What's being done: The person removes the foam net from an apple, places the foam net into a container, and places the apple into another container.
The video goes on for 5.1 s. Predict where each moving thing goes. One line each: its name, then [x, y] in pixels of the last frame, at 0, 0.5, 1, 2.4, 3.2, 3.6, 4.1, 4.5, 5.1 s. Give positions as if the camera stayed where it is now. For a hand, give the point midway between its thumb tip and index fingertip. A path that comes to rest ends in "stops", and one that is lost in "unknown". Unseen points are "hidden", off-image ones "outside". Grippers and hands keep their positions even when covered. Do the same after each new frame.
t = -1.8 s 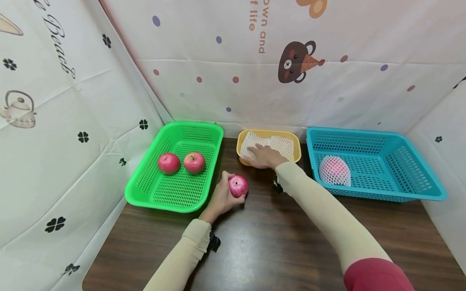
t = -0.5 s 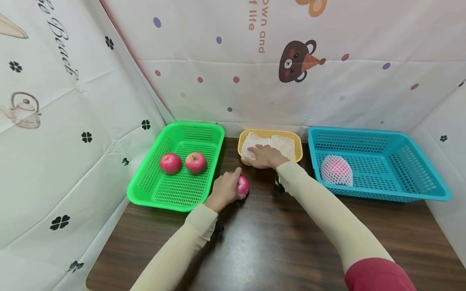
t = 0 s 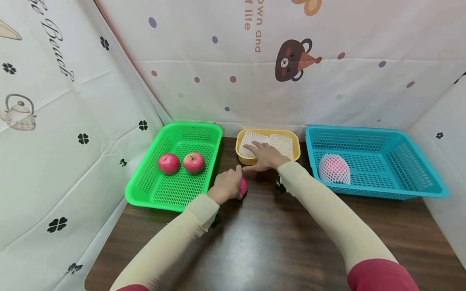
pinkish-red apple: [240, 186] [239, 180] [231, 167] [192, 141] [185, 139] [186, 142] [186, 143] [184, 145] [184, 146]
left hand: [241, 186] [241, 179] [234, 170] [192, 143] [185, 140] stops
right hand: [245, 157] [245, 159] [242, 161] [228, 167] [214, 173] [209, 179] [206, 183] stops

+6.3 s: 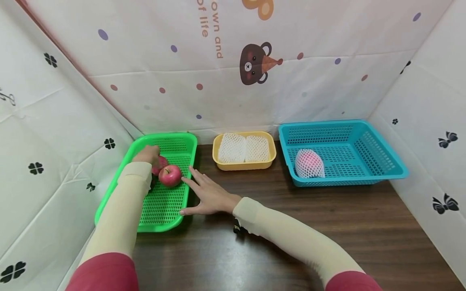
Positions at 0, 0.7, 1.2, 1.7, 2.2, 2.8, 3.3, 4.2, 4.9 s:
left hand: [157, 161] [159, 159] [158, 152] [157, 144] [160, 136] [173, 131] [185, 130] [223, 134] [244, 141]

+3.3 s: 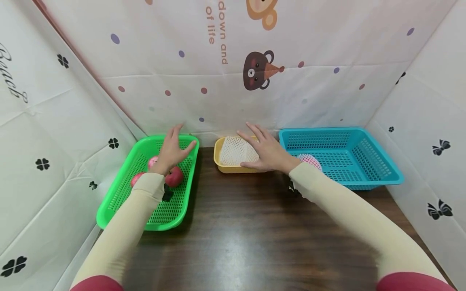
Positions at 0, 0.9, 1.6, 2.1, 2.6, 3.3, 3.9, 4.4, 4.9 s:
left hand: [189, 132] [225, 136] [246, 144] [253, 150] [258, 155] [271, 160] [280, 165] [285, 167] [289, 168]
right hand: [241, 148] [272, 140] [289, 140] [295, 143] [296, 148] unknown

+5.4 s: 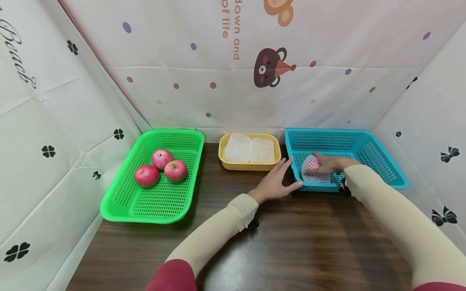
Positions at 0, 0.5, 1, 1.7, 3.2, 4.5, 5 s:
apple in white foam net: [315, 168] [315, 168] [315, 169] [314, 169] [312, 169] [316, 157] [317, 152]
right hand: [313, 162] [315, 163] [314, 163] [312, 163] [309, 164] [317, 156] [319, 150]

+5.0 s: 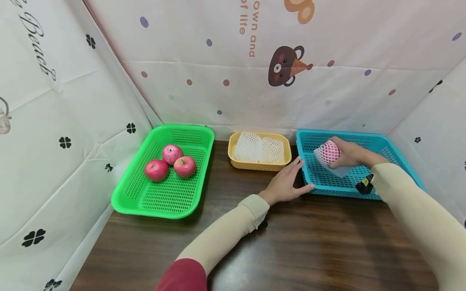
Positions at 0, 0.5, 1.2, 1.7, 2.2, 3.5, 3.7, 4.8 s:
apple in white foam net: [330, 154] [333, 154] [333, 150] [334, 146] [331, 146] [309, 150] [304, 152] [273, 166]
right hand: [332, 153] [335, 153] [337, 149] [338, 147] [334, 147] [312, 151] [306, 152] [274, 166]

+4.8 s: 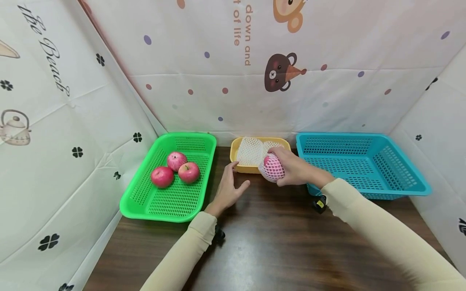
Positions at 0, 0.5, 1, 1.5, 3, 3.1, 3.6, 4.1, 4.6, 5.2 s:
apple in white foam net: [272, 167] [264, 173] [258, 178] [253, 181] [250, 185] [250, 185] [250, 185] [252, 185] [254, 184] [257, 186]
left hand: [245, 172] [241, 172] [240, 173] [237, 175] [236, 177] [236, 178] [236, 179] [238, 180] [241, 180] [246, 182]
right hand: [273, 167] [265, 175] [258, 179] [254, 183] [250, 186] [250, 185] [250, 185] [252, 184] [259, 184] [264, 184]

